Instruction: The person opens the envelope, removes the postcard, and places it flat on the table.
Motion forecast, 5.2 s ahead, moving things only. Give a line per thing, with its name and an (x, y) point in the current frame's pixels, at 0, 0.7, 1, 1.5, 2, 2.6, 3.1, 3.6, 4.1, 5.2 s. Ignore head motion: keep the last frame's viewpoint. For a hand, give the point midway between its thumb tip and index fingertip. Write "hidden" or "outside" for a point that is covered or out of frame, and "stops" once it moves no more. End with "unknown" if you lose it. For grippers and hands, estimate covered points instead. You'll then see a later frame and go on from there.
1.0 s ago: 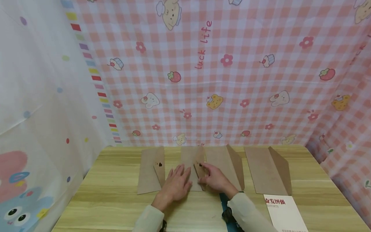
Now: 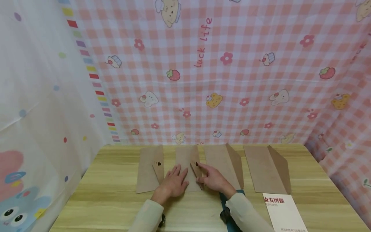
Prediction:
right hand: (195, 168) (196, 168) (195, 169) (197, 168) (198, 167) (202, 166) (204, 166) (205, 164) (206, 163) (201, 164)

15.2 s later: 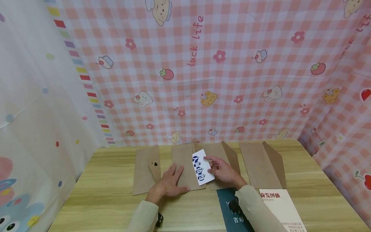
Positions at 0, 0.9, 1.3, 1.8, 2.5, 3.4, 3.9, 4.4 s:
white postcard with blue characters: (202, 168) (204, 168) (205, 168) (206, 168) (209, 167) (211, 165) (209, 166) (208, 170)
right hand: (204, 162) (207, 160) (207, 159) (209, 159) (213, 156) (217, 154) (216, 155) (214, 157)

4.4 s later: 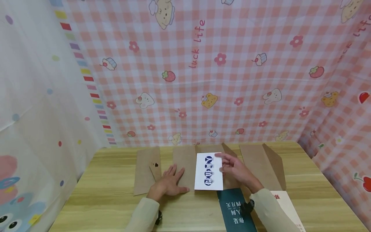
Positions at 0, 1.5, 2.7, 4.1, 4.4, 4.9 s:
white postcard with blue characters: (209, 171) (208, 187) (206, 198) (202, 209) (201, 210) (201, 212)
right hand: (214, 159) (212, 171) (209, 181) (205, 192) (204, 193) (204, 195)

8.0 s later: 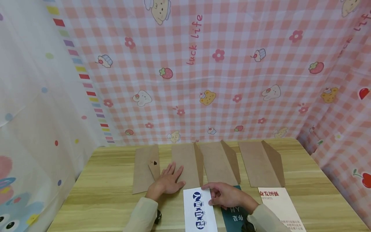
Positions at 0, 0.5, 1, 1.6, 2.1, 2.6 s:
right hand: (202, 192) (203, 191) (204, 188) (199, 182) (193, 177) (187, 174)

